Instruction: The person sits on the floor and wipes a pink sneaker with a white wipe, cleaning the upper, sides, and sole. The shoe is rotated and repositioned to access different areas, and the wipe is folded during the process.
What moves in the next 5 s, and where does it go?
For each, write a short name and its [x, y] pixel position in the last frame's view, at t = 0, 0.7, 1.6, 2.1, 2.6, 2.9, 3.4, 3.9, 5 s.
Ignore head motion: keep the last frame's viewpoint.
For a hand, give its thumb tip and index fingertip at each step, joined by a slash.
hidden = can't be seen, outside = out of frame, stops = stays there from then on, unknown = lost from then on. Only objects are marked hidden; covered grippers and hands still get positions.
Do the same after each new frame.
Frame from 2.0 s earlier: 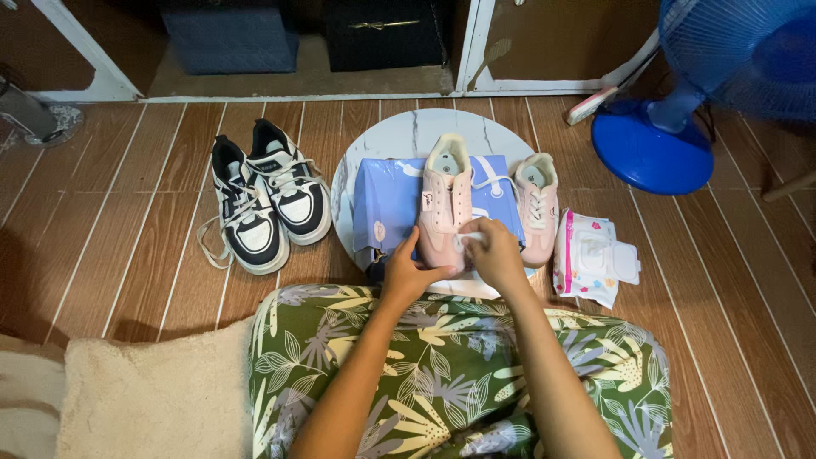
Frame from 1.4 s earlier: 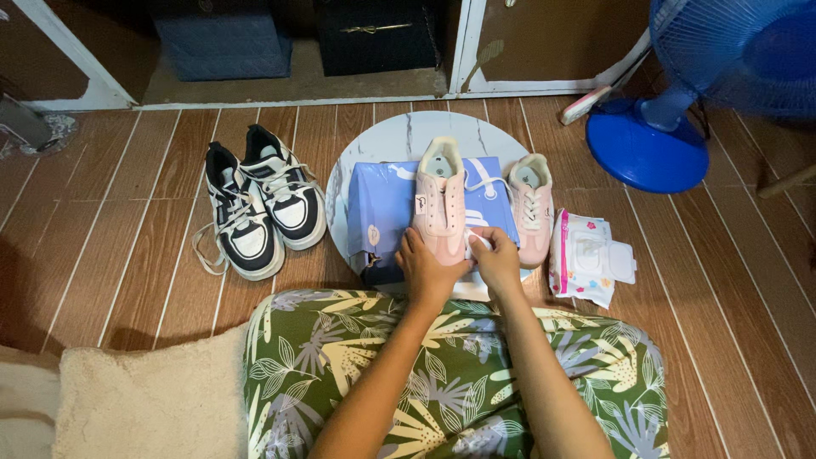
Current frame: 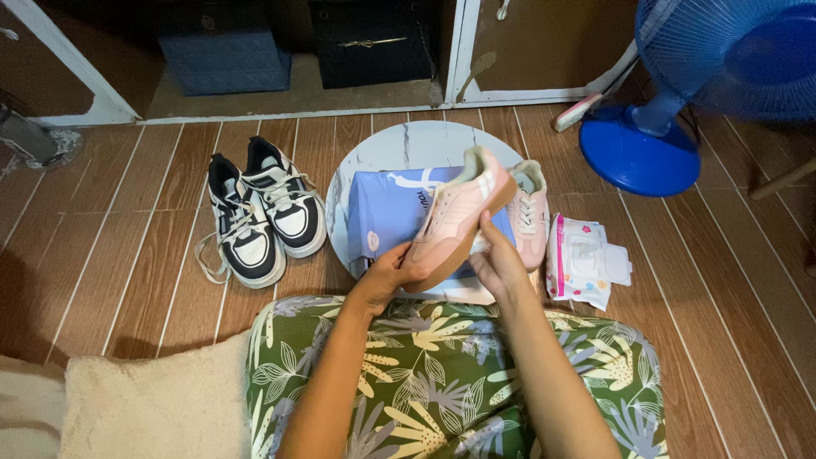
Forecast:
pink sneaker without laces: [459, 219] [492, 201] [477, 185] [453, 199] [452, 208] [452, 211] [444, 217] stops
white wipe: [479, 242] hidden [481, 229] [472, 241] [516, 212] [491, 210] [467, 218] [482, 208] [452, 223]
left hand: [424, 271]/[428, 243] [440, 259]/[430, 219] [456, 197]/[446, 180] [425, 193]/[433, 185] [424, 205]/[432, 200] [425, 209]/[433, 201] [422, 200]/[432, 204] [423, 199]/[434, 202] [430, 207]/[437, 205]
right hand: [487, 214]/[468, 211] [497, 210]/[505, 195] [444, 217]/[503, 187] [456, 240]/[486, 214] [503, 204]/[512, 195] [476, 211]/[481, 195] [449, 215]/[451, 202] [467, 208]/[468, 197] [441, 220]/[439, 209]

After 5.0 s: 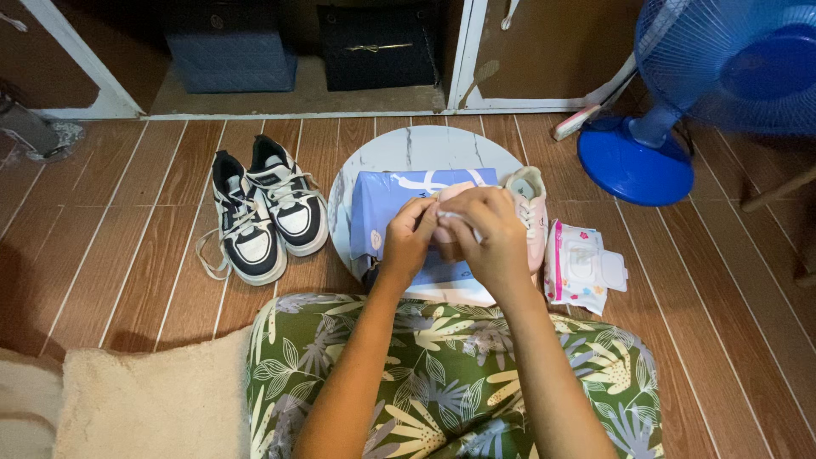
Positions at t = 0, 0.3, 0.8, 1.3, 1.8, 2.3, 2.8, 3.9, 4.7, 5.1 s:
pink sneaker without laces: [450, 219] [455, 228] [460, 225] [450, 222] [447, 233] [446, 231] [438, 234] [433, 224] [441, 233] [438, 229]
white wipe: [459, 223] [482, 201] [501, 205] [476, 219] [458, 211] [466, 200] [444, 222] [467, 230] [482, 209] [485, 223]
left hand: [436, 207]/[443, 206] [441, 211]/[446, 205] [437, 208]/[444, 211] [434, 206]/[440, 206] [440, 211]/[447, 209] [435, 207]/[445, 205] [428, 206]/[439, 205] [407, 201]/[417, 216] [415, 209]/[425, 223] [408, 205]/[417, 220]
right hand: [449, 220]/[447, 208] [465, 196]/[476, 184] [490, 198]/[487, 196] [458, 213]/[466, 204] [445, 205]/[449, 193] [453, 192]/[462, 182] [434, 223]/[441, 195] [444, 231]/[454, 219] [462, 206]/[469, 201] [471, 218]/[473, 209]

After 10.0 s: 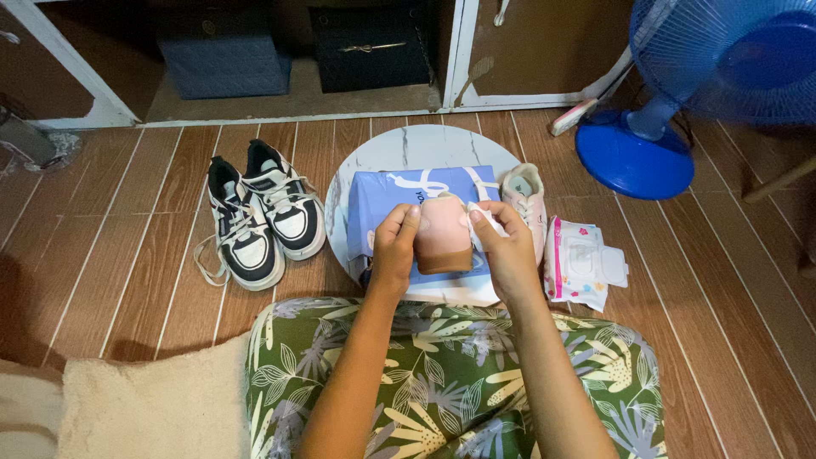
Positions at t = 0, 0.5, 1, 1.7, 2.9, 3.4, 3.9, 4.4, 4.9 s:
white wipe: [486, 221] [485, 234] [461, 240] [470, 236] [444, 248] [479, 232] [487, 243] [460, 249] [435, 263]
right hand: [476, 215]/[473, 210] [470, 242]/[472, 222] [458, 253]/[444, 232] [461, 244]/[458, 227] [445, 257]/[434, 237] [463, 239]/[469, 226] [472, 250]/[476, 234] [453, 262]/[450, 242] [432, 273]/[423, 259]

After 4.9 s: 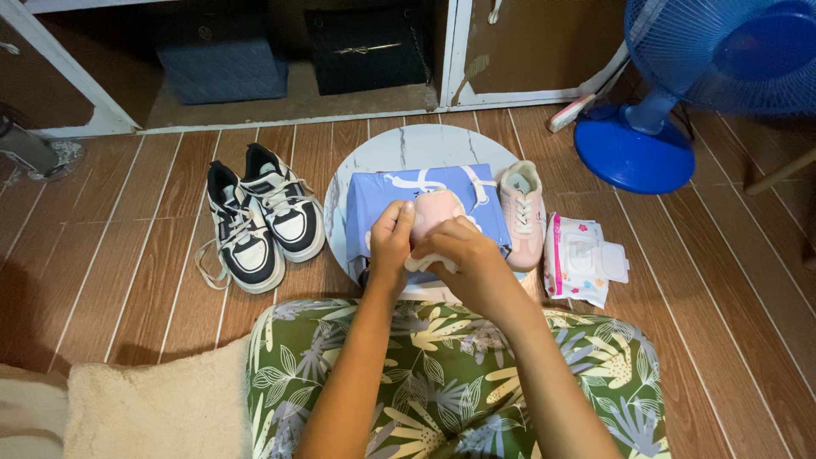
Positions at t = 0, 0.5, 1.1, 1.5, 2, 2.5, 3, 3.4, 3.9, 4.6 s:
white wipe: [430, 261] [468, 237] [479, 225] [480, 224] [474, 216] [480, 216] [480, 219] [477, 213] [482, 215] [478, 231]
right hand: [428, 271]/[418, 257] [456, 245]/[456, 229] [470, 227]/[476, 214] [473, 222]/[476, 211] [460, 217]/[463, 203] [466, 214]/[469, 203] [466, 219]/[470, 207] [461, 213]/[467, 202] [470, 213]/[475, 204] [470, 227]/[471, 219]

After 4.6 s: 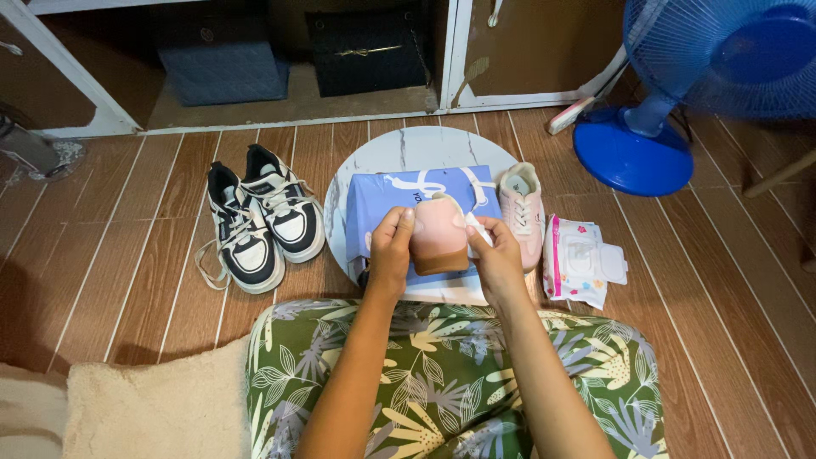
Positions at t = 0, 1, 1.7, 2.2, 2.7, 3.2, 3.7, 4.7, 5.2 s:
white wipe: [478, 232] [469, 228] [477, 219] [485, 224] [468, 225] [450, 241] [471, 240] [477, 236] [467, 228]
right hand: [470, 229]/[472, 221] [453, 229]/[457, 217] [463, 218]/[470, 209] [473, 220]/[478, 211] [454, 225]/[458, 215] [440, 250]/[443, 233] [458, 248]/[463, 233] [467, 236]/[471, 225] [454, 234]/[454, 221]

